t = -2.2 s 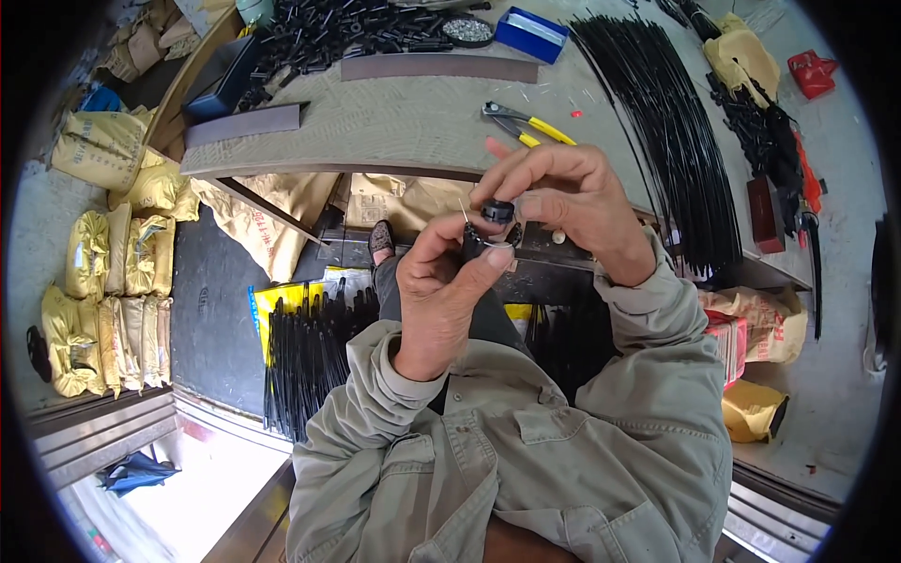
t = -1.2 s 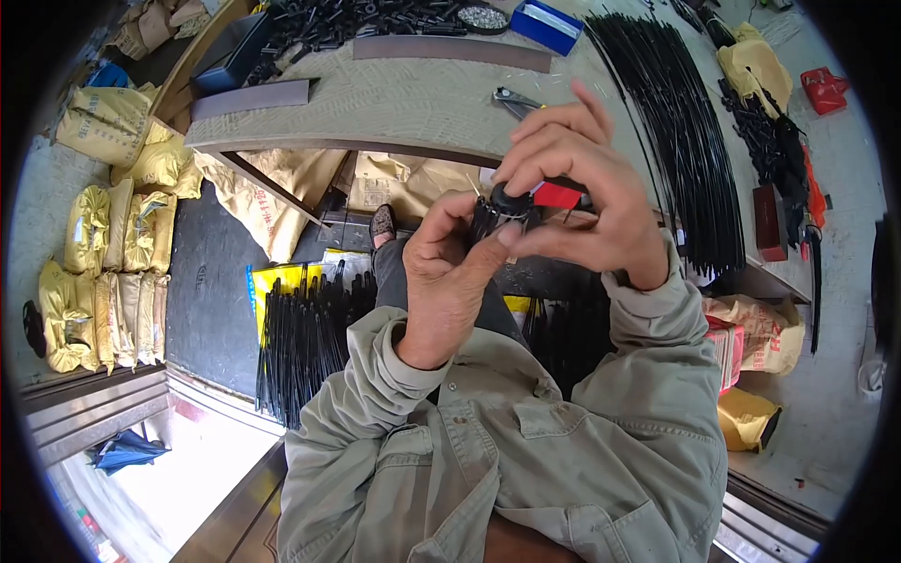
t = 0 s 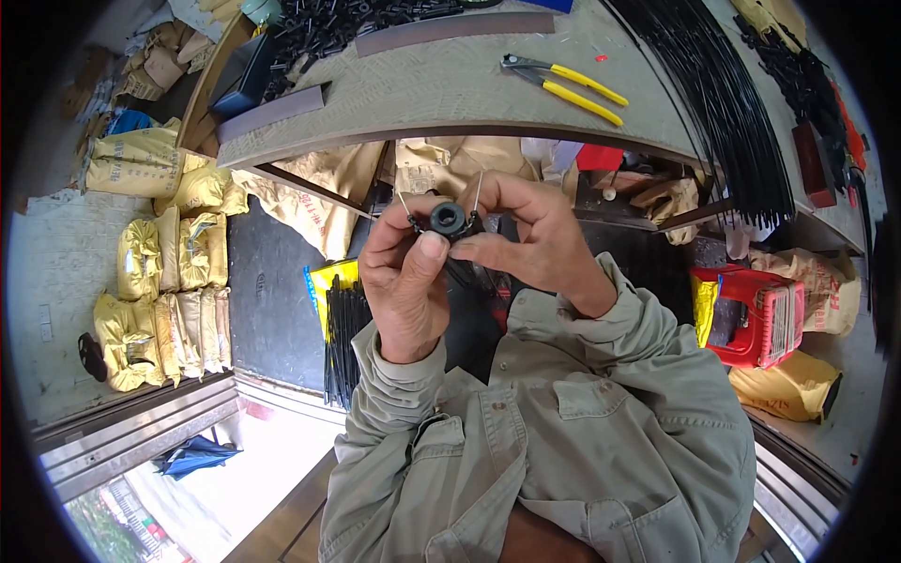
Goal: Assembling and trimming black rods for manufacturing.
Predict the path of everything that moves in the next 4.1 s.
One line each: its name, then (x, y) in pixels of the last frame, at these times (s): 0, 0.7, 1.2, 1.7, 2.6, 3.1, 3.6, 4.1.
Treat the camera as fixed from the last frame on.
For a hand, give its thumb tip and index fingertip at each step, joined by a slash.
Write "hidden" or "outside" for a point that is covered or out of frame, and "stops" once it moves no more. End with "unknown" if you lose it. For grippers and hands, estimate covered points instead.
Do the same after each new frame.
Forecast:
yellow-handled end-cutting pliers: (555, 79) (555, 79) (555, 79) (555, 79) (549, 78) (476, 236) (483, 276) (527, 324)
black rod bundle with wired plastic hub: (448, 221) (427, 293) (415, 240) (390, 300) (414, 273) (400, 291) (406, 291) (433, 329)
left hand: (437, 243)/(432, 206) (411, 314)/(423, 279) (408, 261)/(406, 237) (402, 309)/(378, 263) (400, 290)/(445, 268) (391, 309)/(436, 280) (397, 300)/(424, 271) (476, 362)/(469, 292)
right hand: (459, 260)/(478, 230) (456, 308)/(454, 275) (429, 267)/(436, 236) (433, 295)/(420, 277) (568, 92)/(586, 86) (525, 210)/(509, 204) (505, 244)/(501, 239) (569, 329)/(539, 294)

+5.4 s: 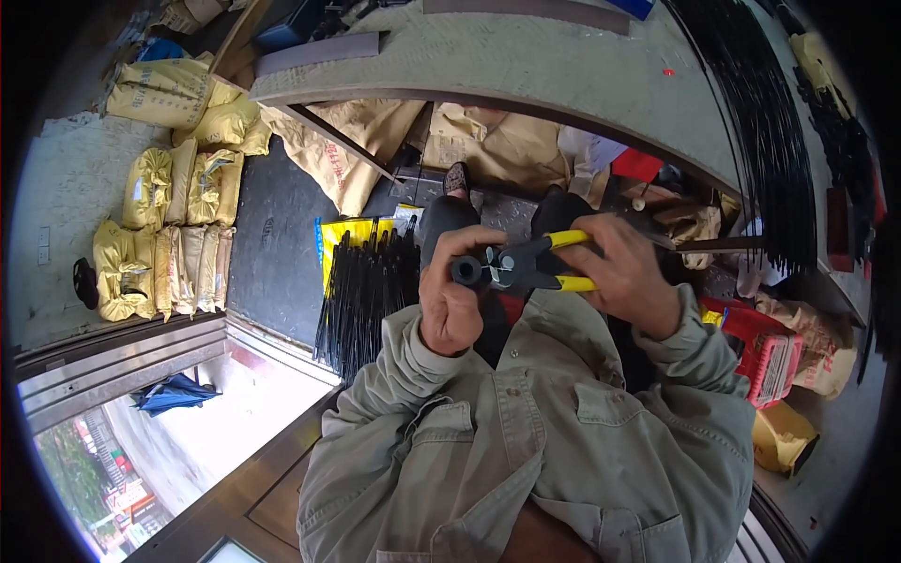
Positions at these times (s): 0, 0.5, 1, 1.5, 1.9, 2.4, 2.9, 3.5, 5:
yellow-handled end-cutting pliers: (543, 263) outside outside (537, 26) (565, 156) (553, 218) (540, 204) (524, 245) (573, 280)
black rod bundle with wired plastic hub: (466, 270) (472, 241) (433, 211) (433, 214) (472, 233) (469, 277) (457, 280) (398, 262) (455, 275)
left hand: (490, 283)/(490, 225) (458, 239)/(501, 210) (421, 207)/(465, 192) (409, 208)/(461, 192) (449, 227)/(491, 219) (450, 287)/(488, 249) (438, 296)/(477, 251) (365, 274)/(437, 244) (423, 288)/(493, 261)
right hand: (575, 269)/(567, 243) (575, 17)/(576, 15) outside (522, 72)/(526, 68) (499, 227)/(506, 214) (491, 284)/(498, 259) (481, 277)/(487, 257) (543, 246)/(532, 230) (611, 311)/(589, 291)

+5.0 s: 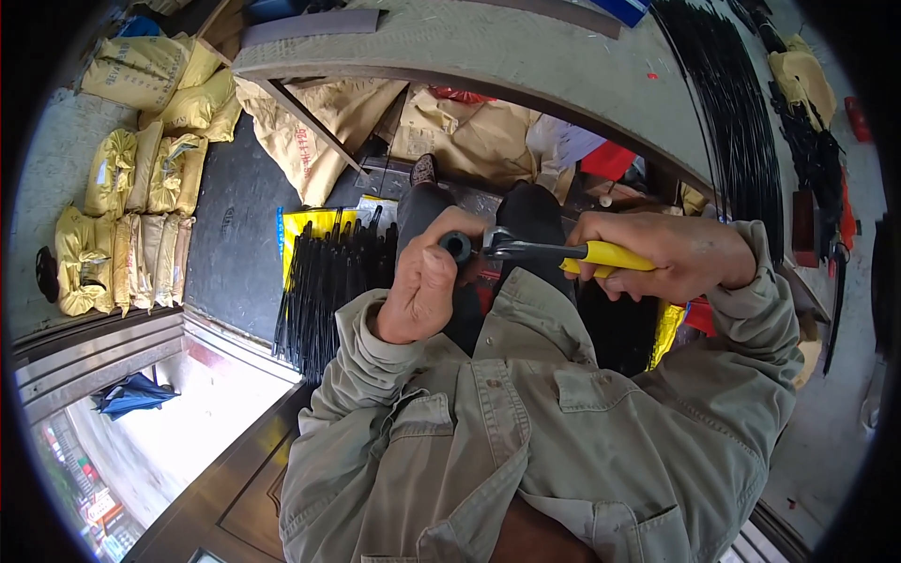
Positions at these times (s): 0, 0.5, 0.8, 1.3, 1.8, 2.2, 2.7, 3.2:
yellow-handled end-cutting pliers: (570, 255) (633, 88) (655, 86) stops
black rod bundle with wired plastic hub: (455, 248) (250, 289) hidden hidden hidden hidden hidden hidden
left hand: (428, 257)/(487, 238) (120, 388)/(113, 333) (232, 268)/(204, 242) (375, 189)/(357, 169) outside outside (311, 13)/(306, 2) (338, 14)/outside
right hand: (606, 286)/(583, 267) (638, 116)/(642, 94) (684, 98)/(692, 85) (703, 112)/(710, 110) (701, 117)/(709, 118) stops

